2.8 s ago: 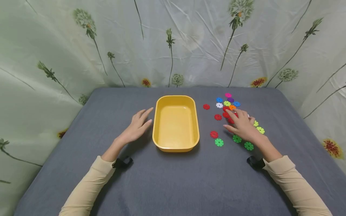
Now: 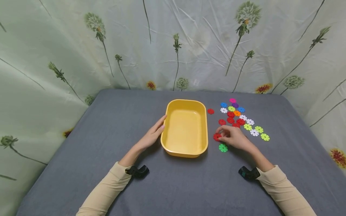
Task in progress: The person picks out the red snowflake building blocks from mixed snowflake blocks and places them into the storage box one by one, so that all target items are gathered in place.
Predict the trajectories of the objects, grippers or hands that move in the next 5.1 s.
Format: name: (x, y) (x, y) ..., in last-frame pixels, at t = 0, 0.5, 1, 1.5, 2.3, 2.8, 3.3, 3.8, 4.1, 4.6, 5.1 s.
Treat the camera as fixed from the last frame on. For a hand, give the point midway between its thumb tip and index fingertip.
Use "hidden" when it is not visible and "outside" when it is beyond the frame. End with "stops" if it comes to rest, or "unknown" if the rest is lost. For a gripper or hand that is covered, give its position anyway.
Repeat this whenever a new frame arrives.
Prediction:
yellow plastic storage box: hidden (186, 129) (188, 130) (190, 130) (192, 130) (194, 130) stops
red snowflake block: (217, 137) (218, 133) (221, 125) (221, 119) (212, 113) (205, 111) (199, 110) (194, 113) (191, 114) (189, 116) (187, 117)
right hand: (217, 137) (219, 132) (221, 124) (220, 118) (212, 112) (206, 109) (198, 108) (193, 111) (191, 113) (188, 115) (188, 115)

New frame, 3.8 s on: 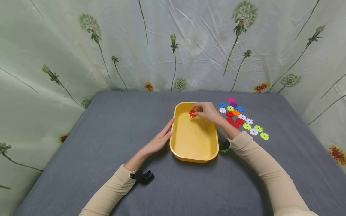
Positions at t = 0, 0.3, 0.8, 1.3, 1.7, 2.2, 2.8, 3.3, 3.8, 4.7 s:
red snowflake block: (192, 113) (190, 115) (188, 117) stops
right hand: (191, 112) (189, 114) (187, 115) (186, 116) (187, 115) (189, 113) (196, 109) (208, 107) (214, 106) (211, 110)

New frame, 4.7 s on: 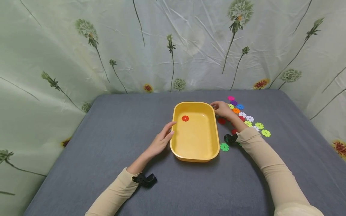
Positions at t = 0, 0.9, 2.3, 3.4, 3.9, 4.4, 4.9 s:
red snowflake block: hidden hidden (215, 103) (207, 105) (202, 108) (199, 111) (197, 116)
right hand: (210, 109) (212, 109) (214, 103) (205, 103) (201, 106) (197, 110) (196, 114)

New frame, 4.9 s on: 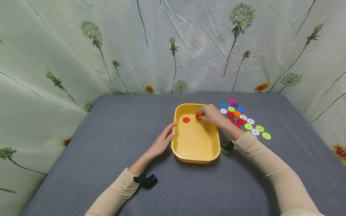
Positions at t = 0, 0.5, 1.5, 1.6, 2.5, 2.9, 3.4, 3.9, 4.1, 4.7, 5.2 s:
right hand: (197, 116) (196, 117) (197, 116) (197, 116) (198, 111) (208, 106) (221, 104) (225, 107) (225, 109) (223, 117) (222, 123)

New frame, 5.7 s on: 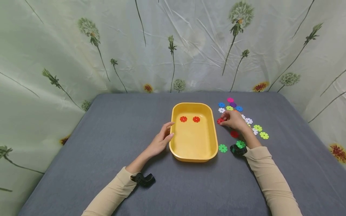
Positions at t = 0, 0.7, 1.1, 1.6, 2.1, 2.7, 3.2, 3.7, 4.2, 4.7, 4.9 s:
red snowflake block: (220, 121) (218, 119) (218, 119) (219, 116) (220, 112) (217, 108) (211, 109) (204, 111) (197, 114) (191, 117) (190, 119)
right hand: (220, 122) (217, 119) (218, 117) (220, 114) (220, 112) (218, 107) (211, 107) (205, 109) (197, 114) (191, 117) (189, 117)

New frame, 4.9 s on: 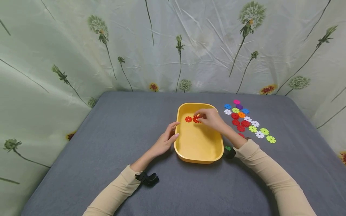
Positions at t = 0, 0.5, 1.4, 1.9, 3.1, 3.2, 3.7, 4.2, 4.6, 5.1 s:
red snowflake block: (196, 119) (193, 121) (190, 126) stops
right hand: (195, 118) (192, 121) (188, 125) (189, 124) (206, 111) (208, 111) (219, 109) (227, 111) (232, 114) (235, 118)

